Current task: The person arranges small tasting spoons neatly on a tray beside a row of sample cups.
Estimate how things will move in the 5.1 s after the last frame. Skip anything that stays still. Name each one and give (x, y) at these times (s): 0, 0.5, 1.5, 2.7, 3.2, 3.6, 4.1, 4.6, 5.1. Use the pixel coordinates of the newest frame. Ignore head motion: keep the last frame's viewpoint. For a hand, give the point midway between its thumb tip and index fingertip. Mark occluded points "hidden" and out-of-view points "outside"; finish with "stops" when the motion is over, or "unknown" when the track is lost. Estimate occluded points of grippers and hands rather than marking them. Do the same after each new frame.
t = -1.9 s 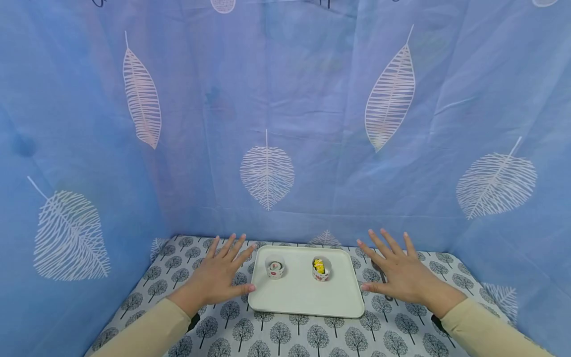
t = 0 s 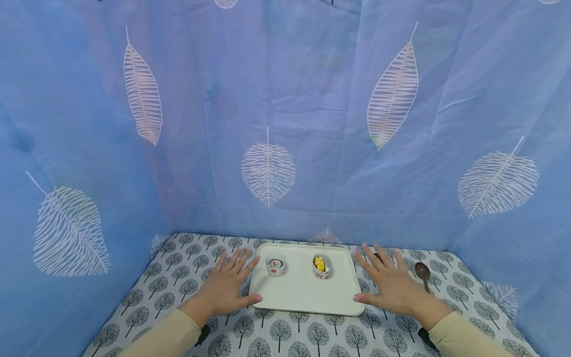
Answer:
left hand: (265, 275) (267, 278) (269, 282) (270, 286) stops
right hand: (360, 274) (358, 275) (352, 281) (352, 286) (352, 290) (353, 291) stops

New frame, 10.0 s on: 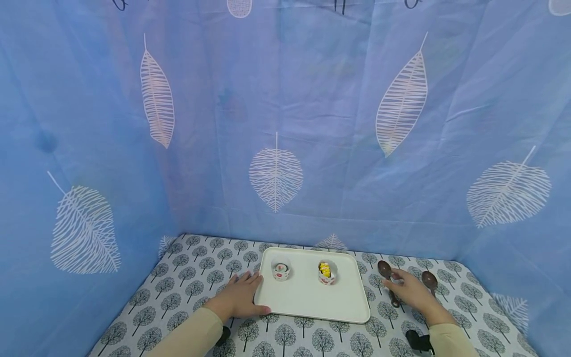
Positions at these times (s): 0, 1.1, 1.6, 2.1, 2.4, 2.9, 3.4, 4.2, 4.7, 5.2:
right hand: (393, 274) (396, 282) (396, 283) (396, 285) (397, 285) (399, 286) (401, 283) (400, 275) (397, 273) (391, 275)

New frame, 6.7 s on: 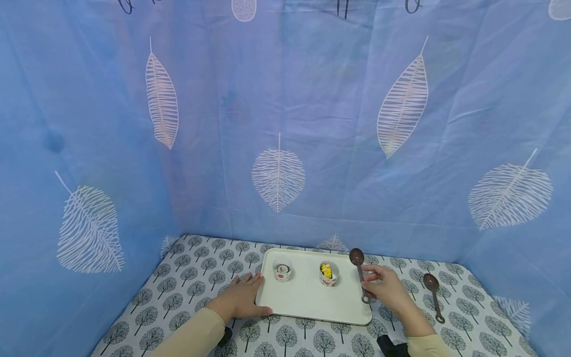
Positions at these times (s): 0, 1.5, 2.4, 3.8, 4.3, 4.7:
small brown spoon: (360, 273) (337, 270) (322, 274) (310, 280) (307, 283) (306, 283)
right hand: (368, 276) (344, 274) (329, 277) (317, 282) (314, 284) (313, 285)

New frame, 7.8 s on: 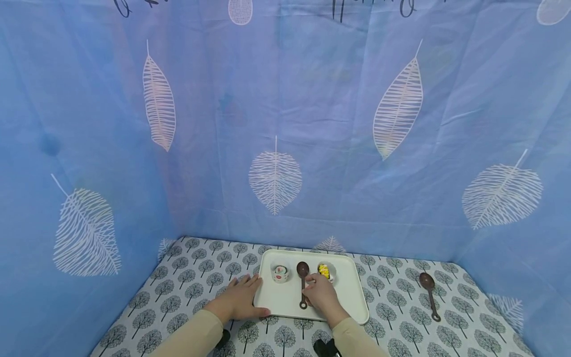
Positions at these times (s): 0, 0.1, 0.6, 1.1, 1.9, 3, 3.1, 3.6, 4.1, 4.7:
right hand: (311, 285) (312, 285) (313, 284) (316, 283) (328, 279) (341, 278) (342, 278) (351, 279) (363, 277) (377, 274)

